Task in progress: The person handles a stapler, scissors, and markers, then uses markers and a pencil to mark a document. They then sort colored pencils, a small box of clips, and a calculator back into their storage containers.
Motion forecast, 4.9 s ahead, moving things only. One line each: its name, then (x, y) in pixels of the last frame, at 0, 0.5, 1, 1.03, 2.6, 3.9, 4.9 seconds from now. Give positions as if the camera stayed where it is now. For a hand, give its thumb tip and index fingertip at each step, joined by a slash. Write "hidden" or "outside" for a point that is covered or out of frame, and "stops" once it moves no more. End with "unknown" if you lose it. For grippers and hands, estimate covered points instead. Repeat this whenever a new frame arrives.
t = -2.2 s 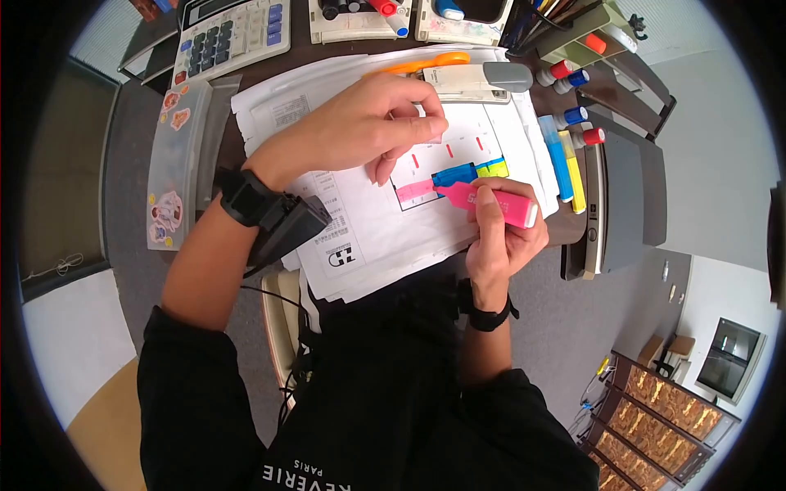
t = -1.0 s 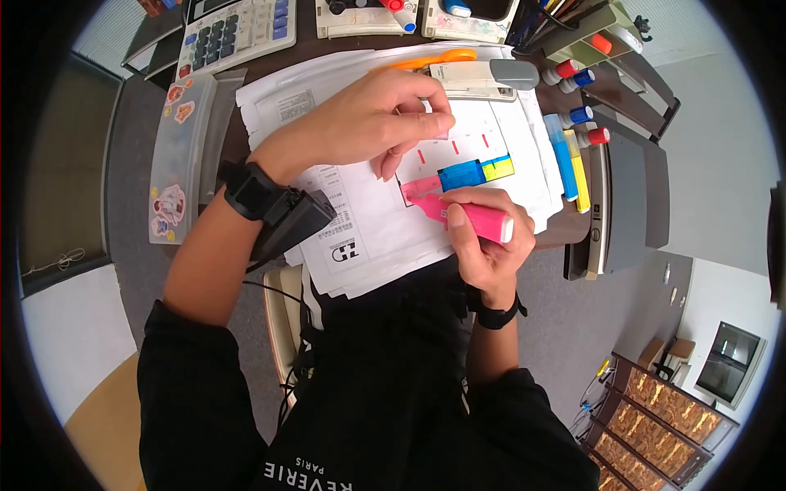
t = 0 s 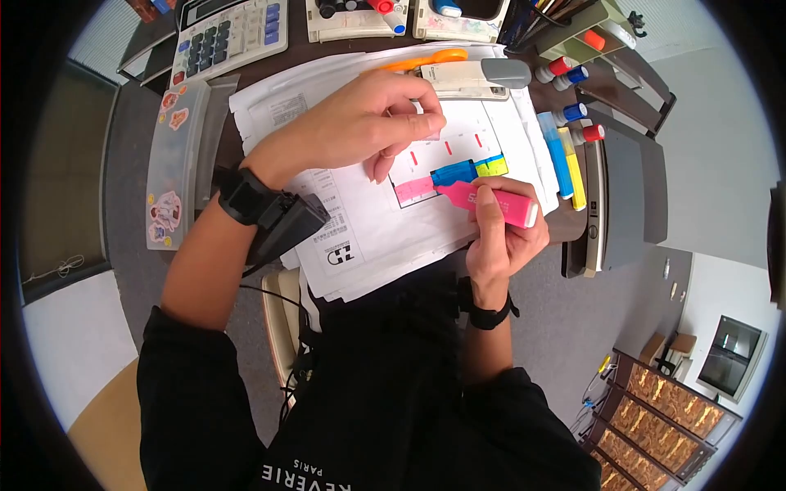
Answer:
pink highlighter: (491, 203) (492, 198) (497, 204) (494, 206) (480, 211) (466, 220) (466, 219)
right hand: (483, 190)/(480, 186) (485, 185)/(480, 179) (493, 192)/(488, 186) (489, 195)/(485, 188) (466, 200)/(469, 195) (448, 212)/(453, 203) (450, 212)/(455, 202)

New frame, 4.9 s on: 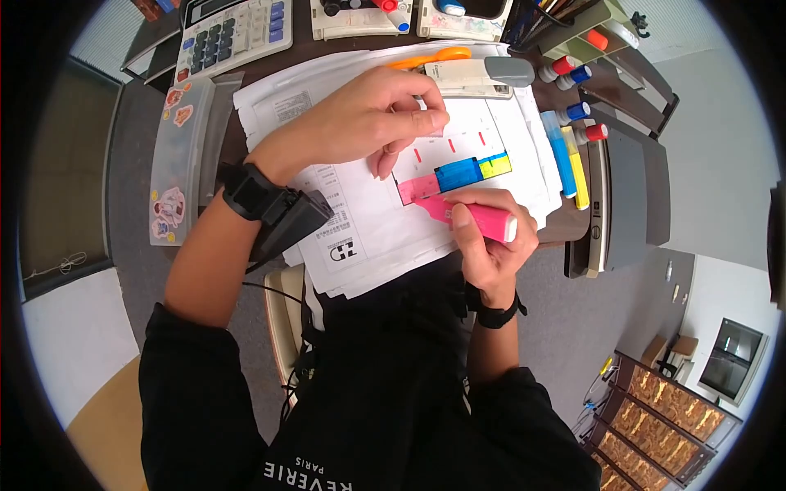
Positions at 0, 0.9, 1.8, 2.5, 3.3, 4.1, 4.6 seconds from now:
pink highlighter: (469, 216) (495, 208) (520, 190) (464, 187) (456, 191) (470, 190) (485, 189)
right hand: (453, 209)/(459, 199) (483, 194)/(483, 192) (526, 178)/(517, 171) (445, 182)/(450, 170) (436, 187)/(442, 174) (454, 181)/(458, 174) (473, 175)/(475, 171)

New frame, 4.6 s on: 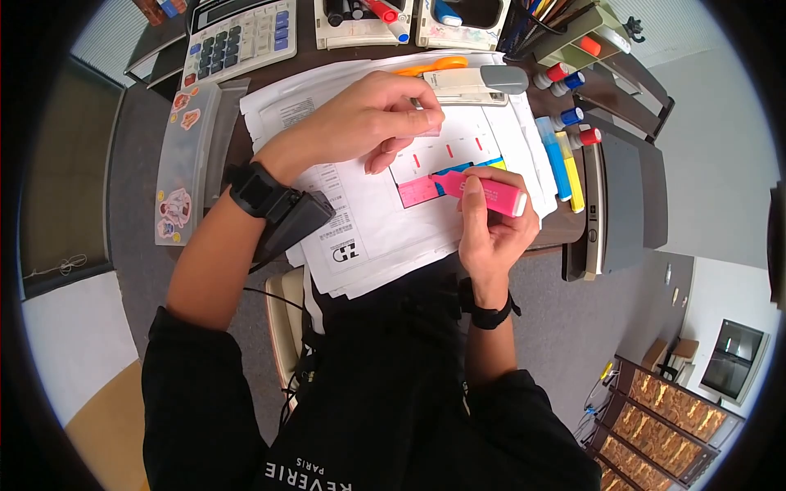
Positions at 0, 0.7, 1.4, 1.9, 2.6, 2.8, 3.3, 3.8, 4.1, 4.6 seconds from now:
pink highlighter: (481, 191) (481, 191) (456, 196) (465, 194) (480, 189) (484, 188) (536, 174) (517, 182) (499, 184) (509, 186)
translucent pink highlighter cap: (432, 130) (432, 129) (433, 130) (433, 129) (432, 129) (431, 131) (413, 118) (404, 102) (404, 101) (418, 140)
left hand: (438, 120)/(430, 132) (437, 119)/(429, 133) (438, 119)/(430, 133) (437, 119)/(431, 132) (438, 119)/(432, 132) (438, 120)/(429, 133) (443, 107)/(446, 116) (444, 97)/(451, 99) (442, 95)/(446, 95) (442, 155)/(459, 140)
right hand: (470, 178)/(471, 174) (466, 186)/(470, 172) (434, 192)/(441, 178) (446, 185)/(453, 176) unknown

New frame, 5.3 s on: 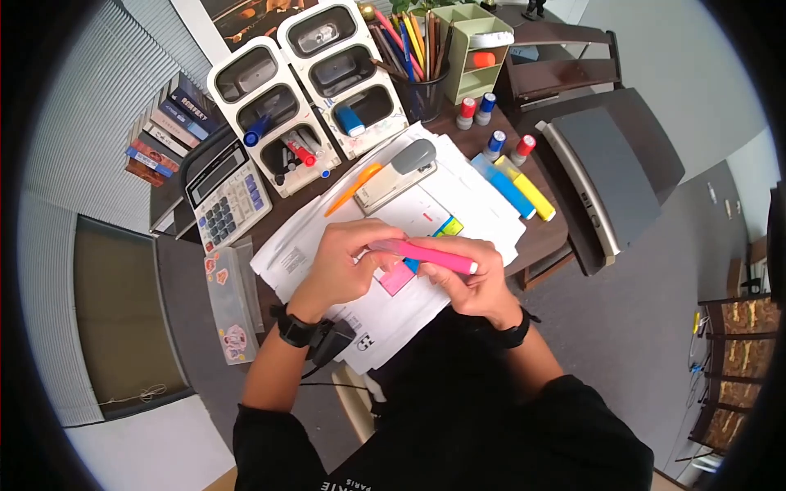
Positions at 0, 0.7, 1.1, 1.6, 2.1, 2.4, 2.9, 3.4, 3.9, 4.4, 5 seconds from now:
pink highlighter: (432, 257) (462, 199) (462, 183) (483, 192) (483, 192) (483, 192) (483, 192) (480, 191) (480, 197) (498, 184) (290, 199)
translucent pink highlighter cap: (386, 247) (447, 172) (450, 171) (451, 167) (451, 167) (451, 167) (451, 167) (451, 170) (450, 173) (465, 147) (263, 171)
blue highlighter: (505, 188) (505, 188) (505, 188) (505, 188) (505, 188) (505, 188) (505, 188) (500, 186) (501, 186) (510, 167) (309, 190)
yellow highlighter: (527, 189) (527, 189) (527, 189) (527, 189) (527, 189) (527, 189) (527, 189) (506, 179) (512, 182) (527, 168) (317, 175)
left hand: (385, 251)/(401, 236) (346, 228)/(341, 230) (346, 218)/(342, 221) (319, 193)/(322, 183) (359, 153)/(363, 129) (366, 179)/(373, 165) (304, 180)/(306, 165) (310, 182)/(310, 169) (314, 185)/(314, 175) (332, 196)/(339, 175) (284, 168)/(312, 151)
right hand: (423, 268)/(414, 244) (466, 227)/(464, 204) (465, 208)/(461, 201) (474, 230)/(467, 218) (467, 235)/(462, 225) (491, 227)/(491, 216) (495, 218)/(522, 187) (494, 210)/(504, 192) (497, 218)/(505, 201) (504, 213)/(508, 190) (348, 202)/(316, 168)

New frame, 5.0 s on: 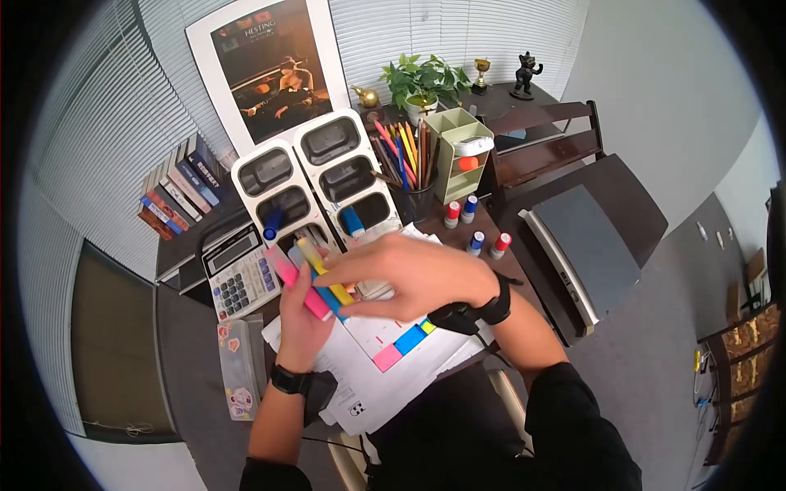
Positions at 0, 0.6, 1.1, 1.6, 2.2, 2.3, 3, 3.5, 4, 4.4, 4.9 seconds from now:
pink highlighter: (302, 288) (313, 292) (314, 292) (312, 292) (324, 291) (326, 290) (329, 293) (326, 294) (326, 294) (328, 295) (332, 296)
translucent pink highlighter cap: (278, 259) (304, 273) (306, 263) (303, 260) (320, 264) (323, 264) (324, 263) (317, 263) (316, 264) (319, 264) (323, 264)
blue highlighter: (319, 285) (334, 311) (333, 304) (330, 299) (343, 302) (344, 305) (373, 197) (359, 223) (361, 214) (359, 211) (377, 211)
yellow highlighter: (325, 273) (347, 313) (385, 230) (364, 217) stops
left hand: (299, 265)/(321, 251) (322, 287)/(354, 299) (319, 276)/(344, 273) (317, 274)/(341, 269) (334, 279)/(354, 287) stops
right hand: (352, 304)/(328, 276) (348, 276)/(342, 261) (398, 187)/(398, 178) (379, 213)/(384, 202) (356, 278)/(343, 249) (353, 286)/(341, 256) (395, 192)/(392, 170) (380, 211)/(381, 201) (369, 239)/(366, 231) (360, 247)/(351, 233) (369, 226)/(362, 212)

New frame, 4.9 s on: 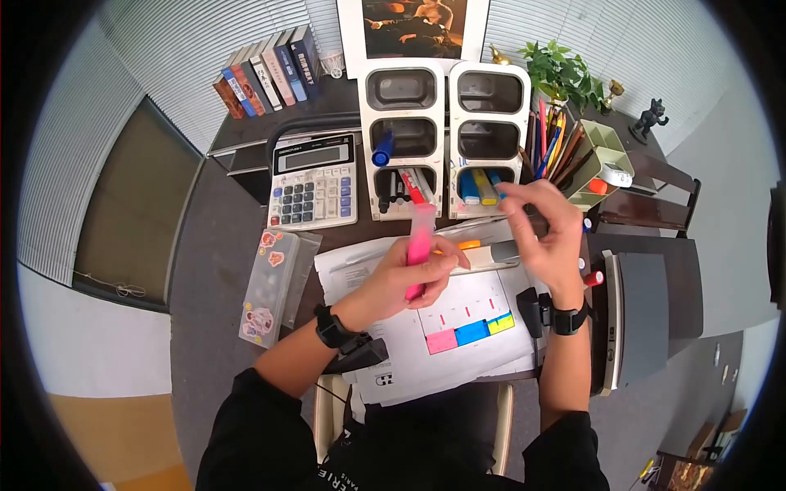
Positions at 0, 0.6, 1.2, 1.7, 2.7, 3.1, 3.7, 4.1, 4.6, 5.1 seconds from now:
pink highlighter: (418, 255) (525, 185) (471, 185) (471, 185) (471, 185) (471, 185) (471, 185) (471, 185) (471, 185) hidden
translucent pink highlighter cap: (424, 217) (558, 182) (474, 198) (474, 198) (474, 198) (474, 198) (474, 198) (474, 198) (474, 198) hidden
blue colored pencil: (551, 150) (551, 150) (551, 150) (551, 150) (600, 173) (631, 205) (619, 193) (558, 169) stops
right hand: (507, 208)/(506, 189) (544, 189)/(553, 171) (534, 190)/(530, 174) (561, 174)/(576, 143) (596, 168)/(595, 155) (625, 203)/(639, 193) (604, 203)/(620, 196) (562, 189)/(567, 160) (549, 200)/(547, 179) (478, 225)/(478, 165)

